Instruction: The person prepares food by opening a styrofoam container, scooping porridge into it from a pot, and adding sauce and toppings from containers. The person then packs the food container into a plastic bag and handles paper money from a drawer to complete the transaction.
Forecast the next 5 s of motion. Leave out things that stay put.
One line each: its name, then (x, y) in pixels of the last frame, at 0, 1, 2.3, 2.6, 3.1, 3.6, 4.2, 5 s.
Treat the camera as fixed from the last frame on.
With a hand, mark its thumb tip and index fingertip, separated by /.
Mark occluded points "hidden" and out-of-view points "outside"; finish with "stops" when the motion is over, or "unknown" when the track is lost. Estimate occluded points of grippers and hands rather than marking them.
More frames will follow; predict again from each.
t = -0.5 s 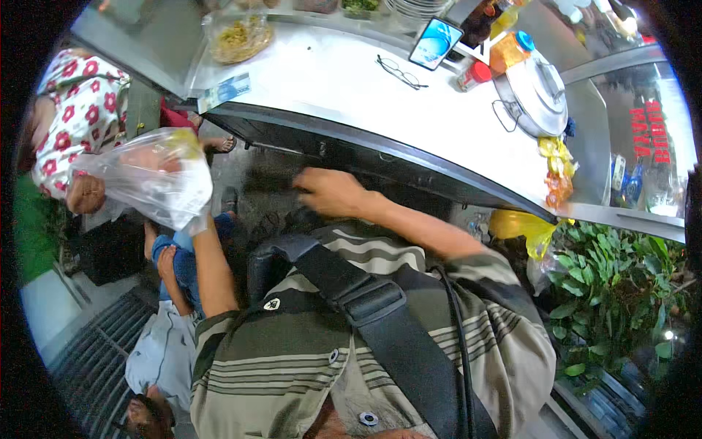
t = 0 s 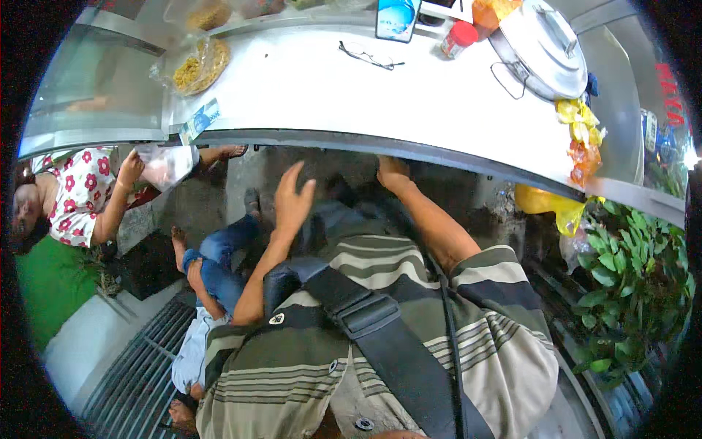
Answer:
metal cash drawer: hidden (390, 179) (386, 194) (386, 194) (386, 194) (386, 194) (386, 194) (379, 190)
green banknotes: hidden hidden (388, 160) (380, 168) (361, 173) (220, 159) (184, 193) hidden
blue banknote: (201, 121) (201, 121) (201, 121) (201, 121) (201, 121) (201, 121) (201, 121) (288, 148)
left hand: (307, 188)/(297, 170) (358, 219)/(356, 210) (379, 167)/(377, 171) (374, 173)/(368, 173) (343, 170)/(341, 169) (283, 223)/(294, 223) (328, 246)/(326, 243) (345, 215)/(344, 203)
right hand: (375, 177)/(376, 159) (386, 175)/(390, 172) (394, 172)/(393, 177) (390, 182)/(394, 184) (387, 186)/(385, 179) (208, 153)/(204, 139) (177, 181)/(173, 164) (300, 152)/(301, 148)

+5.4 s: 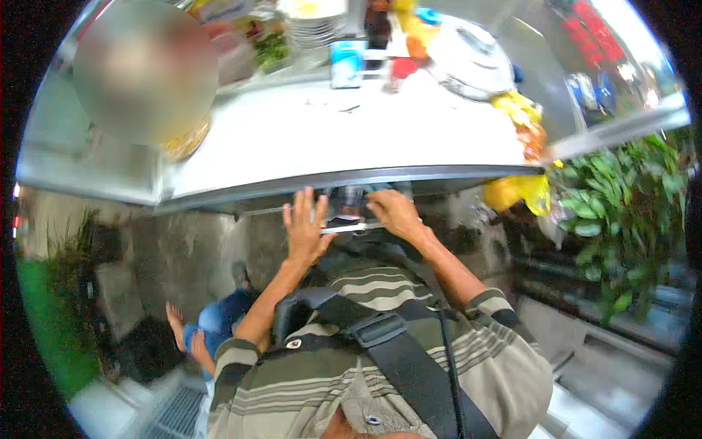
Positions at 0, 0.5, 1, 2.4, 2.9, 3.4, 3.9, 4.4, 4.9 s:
dark-framed eyeglasses: (335, 106) (335, 106) (335, 106) (283, 154) (277, 270) (283, 305) (260, 321) (250, 341) (195, 376)
left hand: (332, 233)/(322, 197) (293, 198)/(285, 182) (297, 283)/(281, 272) (250, 260)/(249, 252) (294, 254)/(285, 246) (281, 273)/(277, 271) (271, 283)/(267, 283) (272, 310)/(271, 305) (235, 382)/(238, 378)
right hand: (371, 206)/(371, 198) (381, 188)/(378, 183) (429, 227)/(424, 224) (323, 153)/(332, 150) (328, 203)/(333, 204) (314, 234)/(321, 236) (296, 259)/(292, 254) (293, 289)/(288, 285) (233, 352)/(230, 350)

